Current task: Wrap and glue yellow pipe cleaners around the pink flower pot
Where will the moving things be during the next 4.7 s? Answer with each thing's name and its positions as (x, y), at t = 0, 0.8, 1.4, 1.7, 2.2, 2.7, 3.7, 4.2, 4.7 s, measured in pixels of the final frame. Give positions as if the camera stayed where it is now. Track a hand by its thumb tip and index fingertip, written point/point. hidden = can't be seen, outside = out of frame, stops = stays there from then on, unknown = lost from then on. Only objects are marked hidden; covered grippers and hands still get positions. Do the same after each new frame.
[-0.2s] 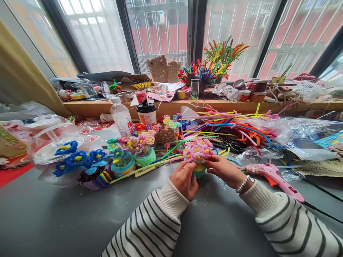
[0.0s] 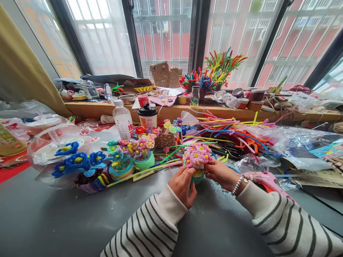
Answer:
pink hot glue gun: (269, 181) (269, 181) (269, 181) (269, 181) (269, 181) (269, 181) (269, 181) (267, 180) (277, 176)
left hand: (193, 183)/(198, 170) (192, 181)/(197, 169) (192, 181)/(197, 169) (192, 180)/(197, 168) (192, 181)/(196, 168) (187, 177)/(192, 171) (185, 177)/(190, 166) (186, 177)/(191, 164) (192, 172)/(190, 165)
right hand: (199, 167)/(199, 165) (200, 164)/(198, 161) (199, 162)/(197, 160) (200, 163)/(199, 160) (197, 163)/(196, 160) (196, 164)/(200, 162) (232, 167)/(232, 164) (262, 188)/(272, 186) (271, 183)/(284, 179)

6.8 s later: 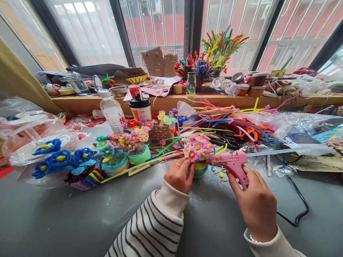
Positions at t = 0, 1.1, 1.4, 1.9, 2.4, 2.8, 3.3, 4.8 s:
pink hot glue gun: (235, 162) (237, 159) (236, 162) (232, 163) (231, 163) (235, 163) (234, 163) (243, 157)
right hand: (229, 174)/(242, 165) (235, 171)/(245, 163) (234, 173)/(243, 165) (228, 173)/(238, 166) (228, 174)/(237, 168) (227, 175)/(241, 168) (225, 176)/(240, 168) (236, 166)/(252, 158)

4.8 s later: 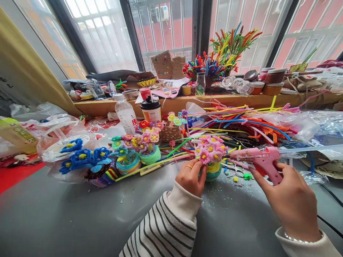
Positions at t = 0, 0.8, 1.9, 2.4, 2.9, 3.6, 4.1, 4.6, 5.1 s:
pink pipe-cleaner flower pot: (210, 156) (210, 157) (207, 155) (209, 156) (209, 156) (209, 155) (208, 153) (208, 152) (213, 149)
pink hot glue gun: (265, 158) (274, 162) stops
left hand: (205, 167)/(204, 163) (205, 167)/(205, 163) (200, 161)/(199, 160) (201, 161)/(200, 159) (201, 163)/(200, 162) (198, 167)/(201, 163) (203, 169)/(192, 152) (205, 156)/(203, 151) (206, 152)/(205, 149)
right hand: (254, 169)/(272, 161) (240, 171)/(244, 158) (206, 175)/(212, 155) (205, 175)/(209, 154) (204, 175)/(211, 155) (204, 175)/(210, 157) (208, 173)/(214, 154) (211, 172)/(216, 153) (212, 168)/(215, 150)

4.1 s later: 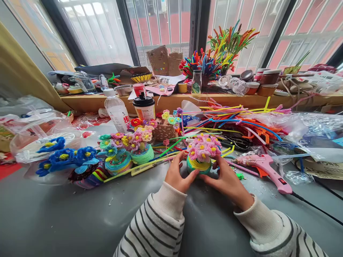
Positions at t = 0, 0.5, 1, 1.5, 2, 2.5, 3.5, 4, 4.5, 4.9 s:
pink pipe-cleaner flower pot: (202, 153) (202, 153) (207, 150) (201, 150) (205, 153) (202, 153) (171, 140) (172, 140) (179, 144) (185, 147)
small metal scissors: (230, 171) (230, 171) (230, 171) (230, 171) (230, 171) (230, 171) (230, 171) (228, 167) (229, 159) (219, 156)
left hand: (196, 170)/(186, 152) (198, 157)/(196, 151) (199, 153)/(199, 150) (199, 153)/(198, 147) (202, 155)/(201, 149) (195, 150)/(207, 153) (167, 142)/(174, 138) (167, 144)/(175, 138) unknown
right hand: (201, 174)/(208, 155) (204, 173)/(209, 153) (205, 169)/(209, 151) (211, 161)/(207, 148) (212, 161)/(207, 151) (211, 162)/(206, 152) (239, 171)/(235, 171) (234, 169)/(237, 173) (229, 171)/(229, 187) (226, 172)/(221, 183)

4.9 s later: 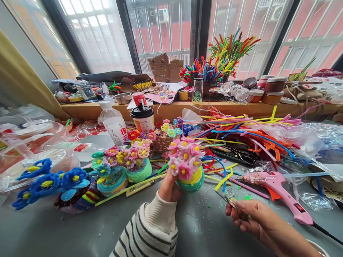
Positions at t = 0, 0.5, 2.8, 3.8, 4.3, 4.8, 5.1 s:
pink pipe-cleaner flower pot: (186, 164) (201, 171) (199, 161) (207, 171) stops
small metal scissors: (230, 202) (247, 186) hidden (246, 186) (250, 188) (246, 190) (250, 191)
left hand: (178, 170)/(180, 158) (189, 172)/(201, 168) (190, 164)/(200, 159) (198, 173)/(207, 162) unknown
right hand: (235, 200)/(229, 213) (253, 196)/(245, 205) (278, 168)/(261, 161) (246, 198)/(238, 190) (247, 201)/(238, 193) (241, 204)/(230, 196) (247, 203)/(237, 198)

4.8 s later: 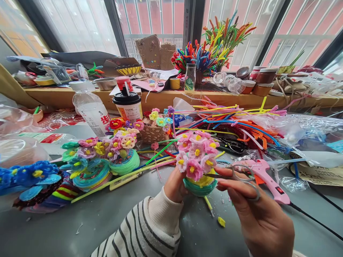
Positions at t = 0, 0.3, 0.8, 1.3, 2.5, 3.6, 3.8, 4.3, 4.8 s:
small metal scissors: (236, 178) (240, 179) (240, 183) (233, 181) (232, 176) (230, 175) (228, 176) (229, 177) (228, 178)
right hand: (231, 192)/(219, 185) (237, 191)/(226, 187) (234, 199)/(223, 193) (228, 197)/(217, 188) (230, 191)/(221, 184) (226, 189)/(219, 179) (224, 189)/(217, 177) (226, 192)/(218, 185) (223, 193)/(215, 185)

